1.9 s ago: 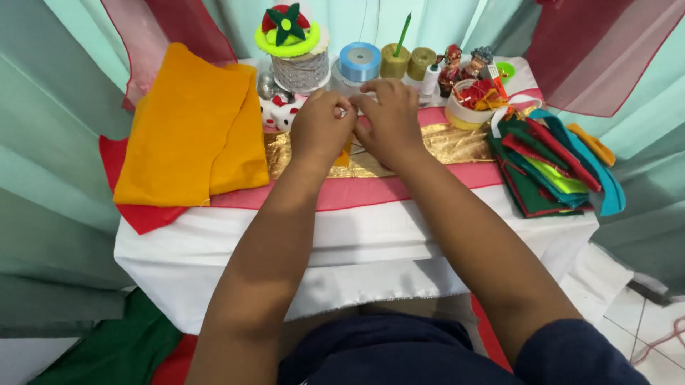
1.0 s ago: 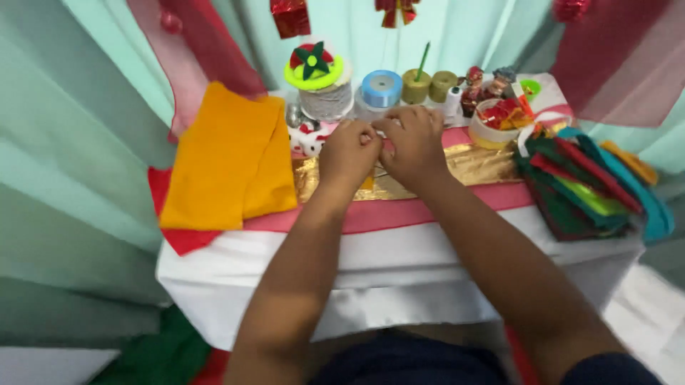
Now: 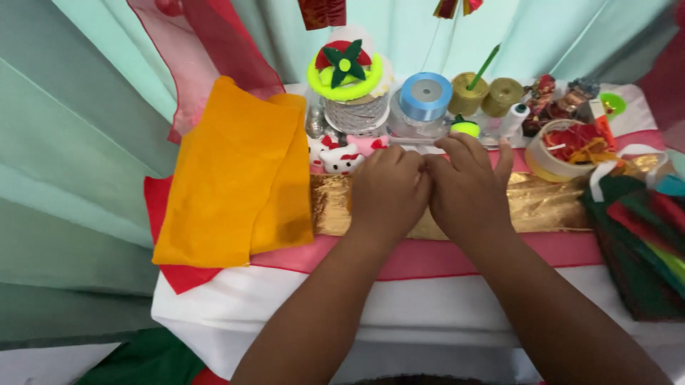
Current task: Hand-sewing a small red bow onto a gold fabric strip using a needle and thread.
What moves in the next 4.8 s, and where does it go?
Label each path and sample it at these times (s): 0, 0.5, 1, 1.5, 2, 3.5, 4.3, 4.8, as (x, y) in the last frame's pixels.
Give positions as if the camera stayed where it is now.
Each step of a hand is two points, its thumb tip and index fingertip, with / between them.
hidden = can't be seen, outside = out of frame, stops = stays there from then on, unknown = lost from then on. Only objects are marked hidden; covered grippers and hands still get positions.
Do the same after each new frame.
left hand: (421, 171)/(414, 175) (413, 159)/(406, 164) (411, 158)/(406, 159) (413, 157)/(411, 158) (418, 154)/(414, 154) (422, 157)/(421, 154) stops
right hand: (433, 172)/(430, 169) (425, 158)/(418, 158) (422, 158)/(420, 153) (428, 157)/(424, 154) (429, 152)/(431, 157) (429, 157)/(432, 159) stops

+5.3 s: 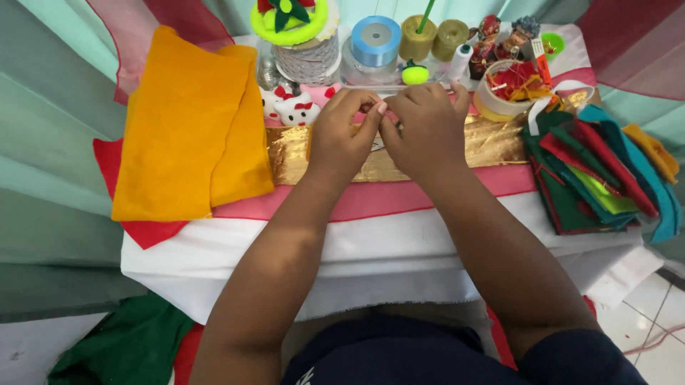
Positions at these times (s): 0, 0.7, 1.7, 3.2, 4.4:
right hand: (386, 111)/(392, 117) (390, 110)/(390, 114) (387, 110)/(385, 111) (376, 115)/(375, 103) (379, 113)/(381, 112)

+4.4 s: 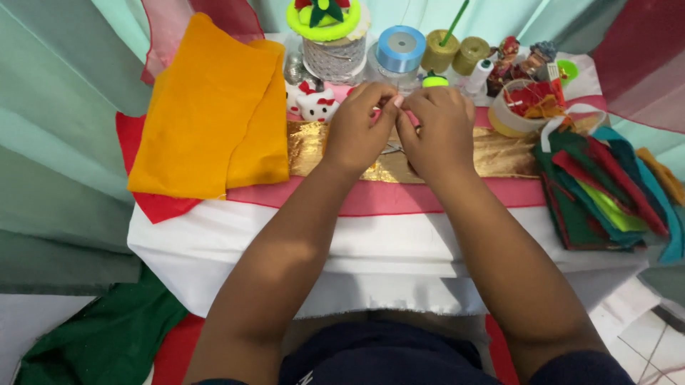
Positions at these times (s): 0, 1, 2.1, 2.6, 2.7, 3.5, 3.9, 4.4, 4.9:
sewing needle with white thread: (401, 99) (393, 94) (409, 111) (405, 107) (402, 102) (381, 73) (357, 62) (384, 82) (378, 78)
left hand: (395, 100)/(397, 101) (388, 94)/(392, 103) (402, 111)/(401, 120) (401, 109)/(407, 101) (396, 103)/(404, 91) (372, 79)/(379, 66) (351, 68)/(360, 61) (376, 88)/(386, 83) (371, 84)/(379, 79)
right hand: (400, 113)/(402, 112) (403, 111)/(403, 89) (460, 72)/(462, 74) (437, 83)/(436, 74) (449, 80)/(444, 70) (484, 83)/(477, 63) (469, 83)/(470, 63) (442, 99)/(439, 73) (441, 96)/(437, 82)

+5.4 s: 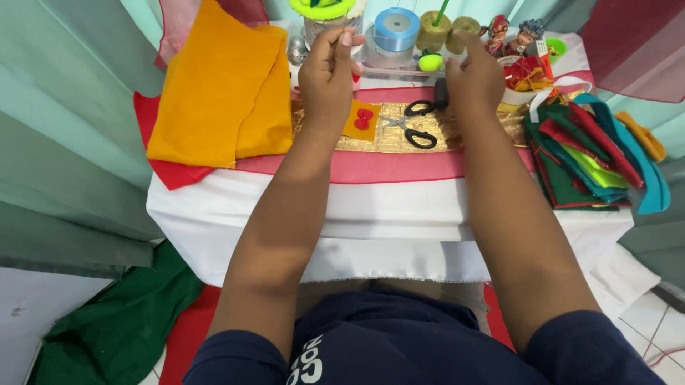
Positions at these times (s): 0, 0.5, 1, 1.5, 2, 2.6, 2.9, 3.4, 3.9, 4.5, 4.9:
white thread spool: (472, 49) (470, 49) (472, 50) (466, 49) (470, 52) (460, 41) (460, 41) (460, 41) (460, 41) (461, 37) (504, 17)
sewing needle with white thread: (354, 34) (345, 29) (355, 32) (349, 28) (330, 25) (404, 75) (403, 65) (406, 68) (402, 67) (401, 80) (348, 42)
left hand: (346, 40)/(355, 34) (339, 36)/(348, 29) (348, 40)/(357, 31) (341, 35)/(349, 27) (323, 28)/(332, 24) (405, 78)/(405, 92) (394, 71)/(405, 73) (398, 73)/(408, 73) (394, 69)/(404, 69) (396, 69)/(406, 75) (344, 43)/(354, 42)
right hand: (454, 60)/(454, 39) (470, 55)/(476, 35) (478, 54)/(484, 30) (471, 51)/(472, 35) (476, 59)/(481, 27) (407, 61)/(400, 67) (498, 17)/(484, 26) (549, 9)/(536, 19) (463, 48)/(468, 72) (453, 59)/(460, 37) (517, 23)/(511, 16)

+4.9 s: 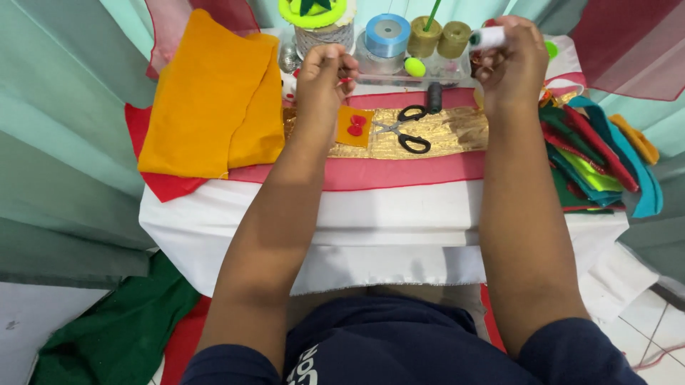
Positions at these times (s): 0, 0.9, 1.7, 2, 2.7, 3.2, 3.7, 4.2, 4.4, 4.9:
white thread spool: (488, 38) (465, 54) hidden hidden (449, 56) (464, 54) stops
sewing needle with white thread: (339, 52) (354, 54) (383, 75) (370, 65) (368, 64) (374, 65) (373, 66) (375, 67) (377, 68) (382, 70)
left hand: (335, 53)/(345, 52) (348, 53)/(358, 58) (375, 72)/(384, 76) (364, 65)/(374, 71) (362, 64)/(372, 73) (365, 66)/(377, 70) (366, 67)/(376, 72) (366, 69)/(378, 73) stops
right hand: (506, 30)/(501, 24) (467, 56)/(472, 39) (405, 85)/(402, 72) (416, 81)/(408, 69) (455, 55)/(455, 42) (461, 51)/(469, 38) (456, 67)/(473, 40) (405, 71)/(424, 57) (420, 71)/(433, 46) (398, 82)/(389, 66)

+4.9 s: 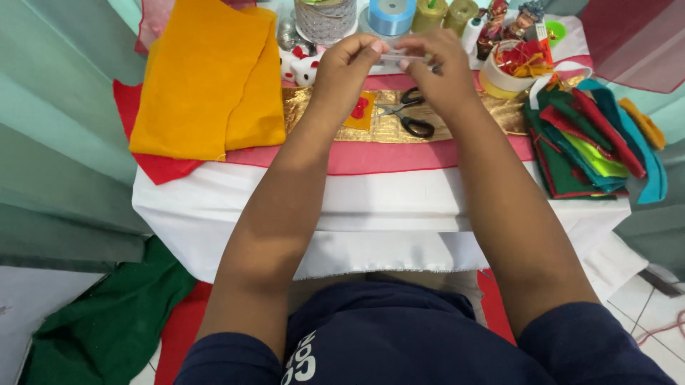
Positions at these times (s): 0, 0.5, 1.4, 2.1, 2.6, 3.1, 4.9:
sewing needle with white thread: (387, 48) (375, 38) (393, 59) (381, 38) (368, 28) (367, 29) (362, 32)
left hand: (377, 47)/(389, 53) (364, 35)/(374, 35) (387, 54)/(395, 63) (371, 42)/(381, 41) (358, 36)/(367, 37) (357, 38)/(366, 36) (351, 39)/(363, 41)
right hand: (404, 62)/(394, 45) (419, 53)/(418, 33) (404, 65)/(405, 64) (490, 22)/(486, 27) (500, 11)/(498, 21) outside/(539, 12) unknown

